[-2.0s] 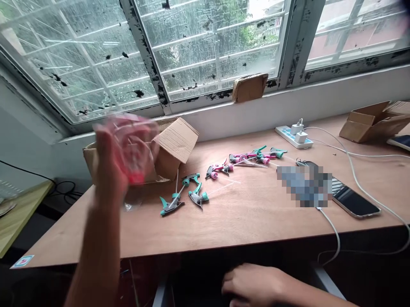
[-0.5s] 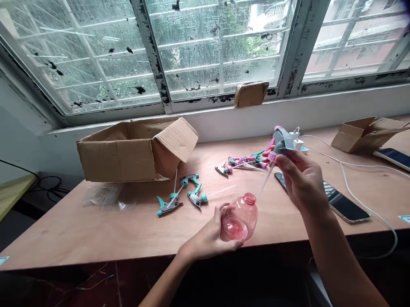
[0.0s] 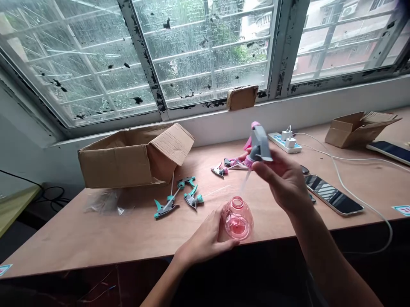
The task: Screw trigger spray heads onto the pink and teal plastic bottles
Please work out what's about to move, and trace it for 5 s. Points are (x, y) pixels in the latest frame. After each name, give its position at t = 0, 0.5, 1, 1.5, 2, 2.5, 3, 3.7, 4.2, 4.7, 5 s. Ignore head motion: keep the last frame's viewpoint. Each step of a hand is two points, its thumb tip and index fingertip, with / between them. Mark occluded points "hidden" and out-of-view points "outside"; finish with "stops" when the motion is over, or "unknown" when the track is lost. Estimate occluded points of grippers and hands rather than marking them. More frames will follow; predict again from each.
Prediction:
pink plastic bottle: (237, 220) (237, 222) (236, 222) (231, 218) (232, 218) (231, 219) (225, 213) (225, 212) (226, 213) (227, 213) (229, 215)
pink and grey trigger spray head: (259, 144) (244, 160) (233, 189) (227, 187) (224, 192) (227, 189) (221, 184) (223, 180) (224, 180) (228, 189) (223, 193)
left hand: (239, 247)/(232, 207) (238, 248)/(232, 205) (237, 248)/(231, 207) (233, 241)/(226, 200) (232, 241)/(225, 200) (233, 241)/(227, 201) (229, 229)/(218, 195) (229, 230)/(218, 196) (230, 230)/(219, 197) (230, 231)/(220, 197) (232, 234)/(222, 197)
right hand: (251, 169)/(247, 157) (243, 183)/(236, 170) (241, 206)/(218, 193) (233, 202)/(215, 194) (234, 201)/(221, 191) (230, 210)/(219, 200) (219, 202)/(208, 191) (231, 199)/(225, 179) (238, 188)/(228, 161) (238, 184)/(225, 177) (229, 195)/(219, 179)

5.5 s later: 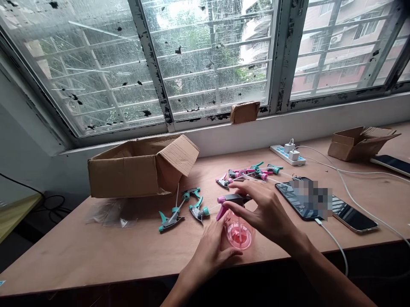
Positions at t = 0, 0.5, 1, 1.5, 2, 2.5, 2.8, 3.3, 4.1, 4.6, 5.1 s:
pink plastic bottle: (238, 232) (240, 243) (232, 232) (237, 242) (216, 224) (218, 221) (219, 221) (230, 233) (213, 235) (208, 236) (209, 252)
pink and grey trigger spray head: (232, 202) (234, 229) (234, 202) (245, 189) (247, 206) (247, 204) (251, 203) (258, 203) (249, 220) (248, 217) (254, 218)
left hand: (243, 254)/(232, 212) (252, 271)/(241, 214) (243, 254)/(228, 214) (240, 278)/(235, 219) (199, 214)/(217, 217) (201, 209)/(213, 217) (202, 216)/(211, 213) (237, 245)/(213, 222) (187, 217)/(215, 220) (194, 232)/(198, 215) (221, 288)/(187, 228)
right hand: (225, 205)/(226, 189) (235, 238)/(226, 228) (233, 198)/(234, 203) (257, 193)/(238, 178) (257, 223)/(241, 197) (244, 212)/(243, 202) (242, 205)/(254, 210) (247, 196)/(258, 211) (236, 241)/(247, 218) (233, 226)/(243, 218) (248, 247)/(248, 223)

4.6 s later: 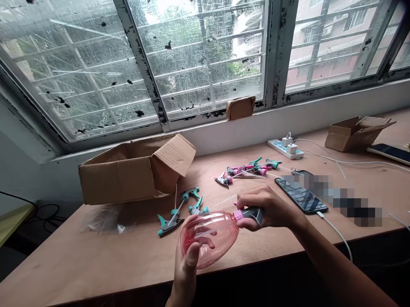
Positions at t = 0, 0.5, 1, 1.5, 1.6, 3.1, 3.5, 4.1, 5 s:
pink plastic bottle: (209, 239) (211, 258) (218, 228) (250, 183) (255, 182) (249, 176) stops
pink and grey trigger spray head: (250, 217) (256, 218) (251, 198) (266, 163) (268, 164) (248, 158) stops
left hand: (194, 237)/(197, 217) (226, 297)/(186, 234) (208, 249)/(203, 212) (230, 240)/(224, 220) (233, 245)/(227, 222) unknown
right hand: (235, 228)/(245, 218) (253, 250)/(251, 223) (254, 216)/(245, 199) (261, 159)/(264, 164) (262, 159)/(267, 163) (246, 188)/(257, 198) (247, 191)/(258, 198) (248, 198)/(256, 199) (222, 216)/(216, 212)

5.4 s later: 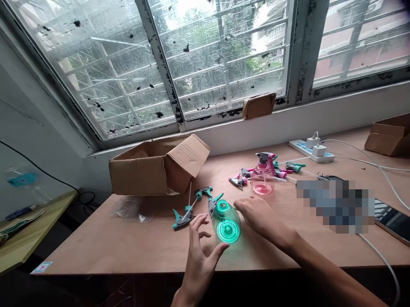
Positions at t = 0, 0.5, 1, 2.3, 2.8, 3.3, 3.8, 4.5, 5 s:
teal plastic bottle: (226, 223) (248, 230) (250, 234) stops
teal and grey trigger spray head: (213, 205) (242, 146) (238, 167) (251, 208) (252, 206) (256, 201) (250, 208) (254, 208) (251, 204)
left hand: (223, 240)/(207, 216) (250, 247)/(238, 217) (249, 250)/(237, 217) (245, 248)/(239, 220) (245, 247)/(239, 219) (246, 247)/(238, 219) (244, 244)/(238, 215) stops
right hand: (241, 208)/(239, 214) (253, 181)/(249, 184) (239, 201)/(234, 192) (250, 223)/(235, 211) (252, 219)/(235, 210) (251, 218)/(235, 205) (251, 215)/(234, 212) (256, 215)/(240, 215) (252, 217)/(234, 208)

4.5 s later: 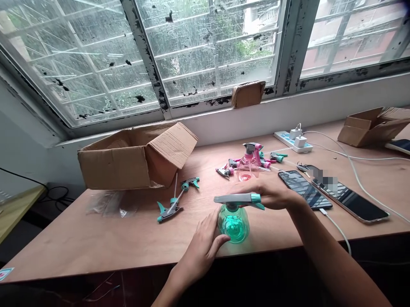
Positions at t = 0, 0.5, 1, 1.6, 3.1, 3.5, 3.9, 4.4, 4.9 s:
teal plastic bottle: (234, 223) (233, 223) (233, 223) (233, 224) (235, 227) (231, 228) (230, 229) (231, 236) (227, 234)
teal and grey trigger spray head: (238, 201) (235, 196) (234, 200) (229, 203) (220, 199) (219, 208) (216, 200) (221, 215) (210, 205)
left hand: (229, 234)/(224, 206) (228, 233)/(224, 206) (228, 232)/(226, 207) (229, 233)/(227, 209) (231, 240)/(225, 208) (232, 242)/(220, 211) (234, 242)/(221, 218) (242, 264)/(227, 209) (237, 252)/(224, 212)
right hand: (239, 207)/(225, 207) (235, 208)/(219, 200) (238, 206)/(215, 190) (232, 214)/(214, 180) (243, 211)/(227, 208) (227, 206)/(215, 196) (220, 199)/(220, 196) (223, 224)/(218, 214) (206, 208)/(215, 205)

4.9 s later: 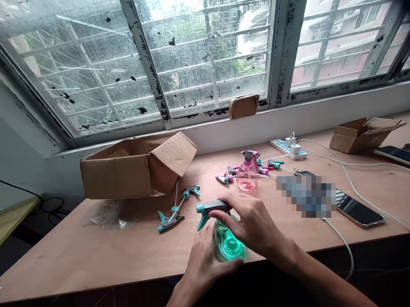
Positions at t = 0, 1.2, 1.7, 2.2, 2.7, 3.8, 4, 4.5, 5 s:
teal plastic bottle: (229, 241) (232, 246) (227, 244) (227, 241) (227, 239) (228, 231) (231, 224) (255, 203) (275, 185)
teal and grey trigger spray head: (213, 210) (222, 220) (213, 215) (217, 217) (214, 211) (215, 205) (226, 198) (257, 180) (284, 164)
left hand: (241, 261)/(226, 219) (240, 266)/(230, 229) (236, 256)/(226, 225) unknown
right hand: (210, 212)/(218, 210) (217, 238)/(219, 220) (198, 230)/(216, 213) (215, 234)/(221, 220) (216, 220)/(212, 208) (218, 206)/(215, 195) (219, 208)/(216, 187) unknown

